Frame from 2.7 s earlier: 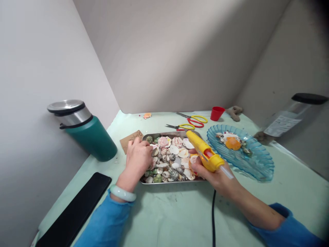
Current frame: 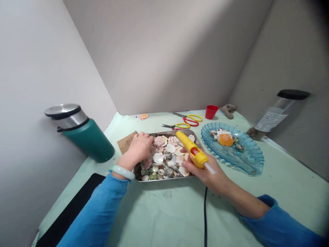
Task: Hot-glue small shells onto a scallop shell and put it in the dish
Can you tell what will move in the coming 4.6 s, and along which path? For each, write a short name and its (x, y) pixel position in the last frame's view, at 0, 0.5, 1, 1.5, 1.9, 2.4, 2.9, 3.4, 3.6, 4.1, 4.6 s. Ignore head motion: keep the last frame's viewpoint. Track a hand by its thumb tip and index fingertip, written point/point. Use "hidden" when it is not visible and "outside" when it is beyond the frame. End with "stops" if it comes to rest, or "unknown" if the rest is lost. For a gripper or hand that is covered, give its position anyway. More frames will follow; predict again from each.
yellow hot glue gun: (192, 150) (192, 150) (191, 150) (190, 150) (190, 150) (191, 140) (181, 141) (181, 139) (181, 139) (185, 138) (181, 132)
small white shell: hidden hidden hidden hidden (153, 140) (172, 149) (168, 153) (168, 149) (168, 149) (170, 149) (160, 141)
left hand: (149, 147)/(152, 145) (148, 141)/(151, 140) (155, 150)/(159, 152) (151, 138)/(154, 137) (154, 140)/(153, 141) (174, 152)/(170, 149) (171, 159)/(174, 155) (168, 152)/(172, 144) (169, 151)/(174, 145) (172, 152)/(175, 150) (160, 144)/(159, 141)
right hand: (183, 161)/(189, 164) (182, 161)/(185, 160) (182, 161)/(185, 159) (183, 162)/(185, 159) (182, 163)/(185, 160) (180, 150)/(181, 145) (174, 152)/(177, 149) (174, 149)/(178, 144) (174, 149)/(177, 145) (178, 148)/(181, 144) (177, 141)/(178, 137)

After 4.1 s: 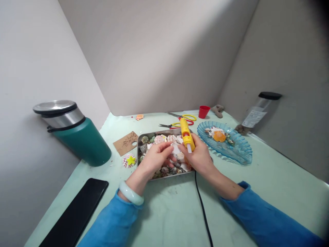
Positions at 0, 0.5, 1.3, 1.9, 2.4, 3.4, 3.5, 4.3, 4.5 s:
yellow hot glue gun: (187, 135) (182, 130) (188, 135) (190, 134) (193, 134) (197, 133) (196, 135) (194, 136) (193, 137)
small white shell: (174, 146) (163, 139) (175, 147) (175, 145) (175, 147) (161, 147) hidden hidden hidden
left hand: (176, 148)/(178, 147) (163, 141)/(161, 139) (176, 150)/(176, 149) (175, 145)/(174, 143) (178, 147)/(177, 148) (161, 149)/(161, 151) (163, 157)/(162, 155) (162, 142)/(165, 140) (156, 141)/(156, 145)
right hand: (180, 145)/(183, 141) (178, 138)/(179, 134) (178, 145)/(179, 143) (179, 146)/(178, 143) unknown

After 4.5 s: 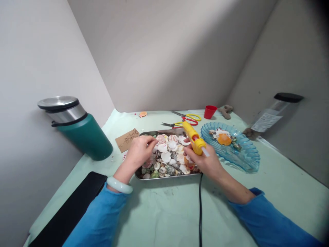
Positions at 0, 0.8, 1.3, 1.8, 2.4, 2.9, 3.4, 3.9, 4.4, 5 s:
yellow hot glue gun: (194, 139) (191, 139) (191, 139) (190, 139) (197, 135) (195, 137) (208, 133) (202, 135) stops
flat white shell: hidden hidden hidden hidden (177, 147) (170, 156) (176, 150) (182, 150) stops
left hand: (155, 140)/(156, 144) (154, 141)/(154, 140) (165, 143)/(164, 142) (173, 144)/(171, 140) (175, 149)/(175, 146) (167, 157)/(168, 154) (179, 149)/(174, 147) (186, 146)/(183, 148) (185, 145)/(181, 148) (186, 145)/(179, 149)
right hand: (184, 147)/(185, 144) (184, 148)/(184, 144) (184, 148)/(184, 144) (184, 148)/(183, 143) (186, 144)/(188, 141) (187, 146)/(190, 144) (189, 141)/(192, 136) (189, 142)/(192, 143) (188, 143)/(190, 143) (188, 145)/(190, 144)

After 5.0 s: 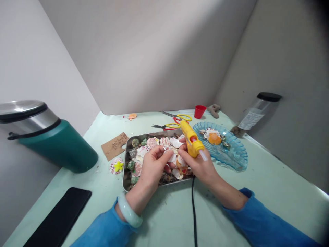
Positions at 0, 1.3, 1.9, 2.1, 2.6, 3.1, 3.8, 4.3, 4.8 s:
round grey-white shell: hidden hidden hidden hidden hidden hidden (162, 151) (167, 156) (151, 144)
left hand: (177, 150)/(170, 155) (143, 148)/(147, 148) (137, 149)/(138, 153) (132, 150)/(135, 152) (147, 146)/(146, 146) (133, 156)/(135, 156) (165, 157)/(164, 143) (175, 162)/(171, 153) (155, 143)/(151, 141)
right hand: (179, 149)/(182, 148) (177, 149)/(179, 147) (175, 149)/(178, 146) (175, 150)/(178, 146) (175, 150)/(178, 145) (176, 150)/(177, 144) (175, 153)/(175, 145) (175, 155)/(175, 149) (177, 154)/(173, 148)

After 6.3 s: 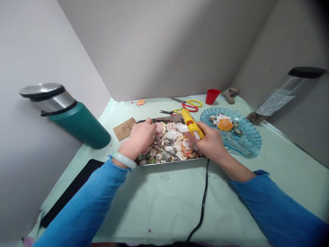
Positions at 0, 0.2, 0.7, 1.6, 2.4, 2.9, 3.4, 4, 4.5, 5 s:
yellow hot glue gun: (191, 124) (191, 124) (190, 126) (192, 120) (201, 122) (194, 132) (184, 144) (181, 145) (181, 144) (184, 140)
tiny pale shell piece: hidden hidden hidden (175, 138) (181, 139) (165, 129) (160, 124) stops
left hand: (152, 134)/(155, 133) (160, 144)/(163, 146) (165, 149)/(166, 152) (176, 143)/(173, 147) (183, 142)/(181, 142) (165, 130)/(164, 132) (162, 126)/(160, 129) stops
right hand: (187, 132)/(188, 128) (187, 132)/(188, 127) (187, 133)/(188, 128) (177, 132)/(177, 125) (182, 130)/(187, 126) (184, 137)/(186, 135) (181, 147)/(178, 141) (178, 148)/(177, 143) (179, 148)/(177, 141) (177, 145)/(181, 149)

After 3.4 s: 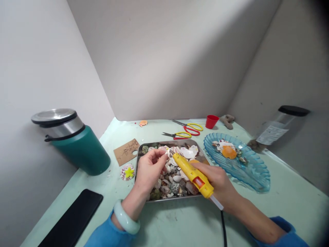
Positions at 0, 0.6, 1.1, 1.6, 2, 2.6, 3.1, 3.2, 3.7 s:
yellow hot glue gun: (194, 176) (191, 177) (191, 176) (195, 172) (194, 174) (197, 169) (198, 168) (198, 169) (198, 166)
right hand: (191, 179)/(188, 172) (188, 181)/(186, 174) (188, 180)/(186, 171) (187, 178)/(191, 182) (185, 179)/(190, 181) (186, 179)/(183, 177) stops

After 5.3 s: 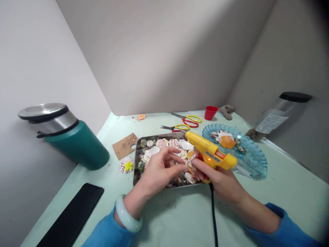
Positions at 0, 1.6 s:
round grey-white shell: (150, 143) (175, 154)
left hand: (185, 163)/(179, 154) (180, 155)/(176, 151)

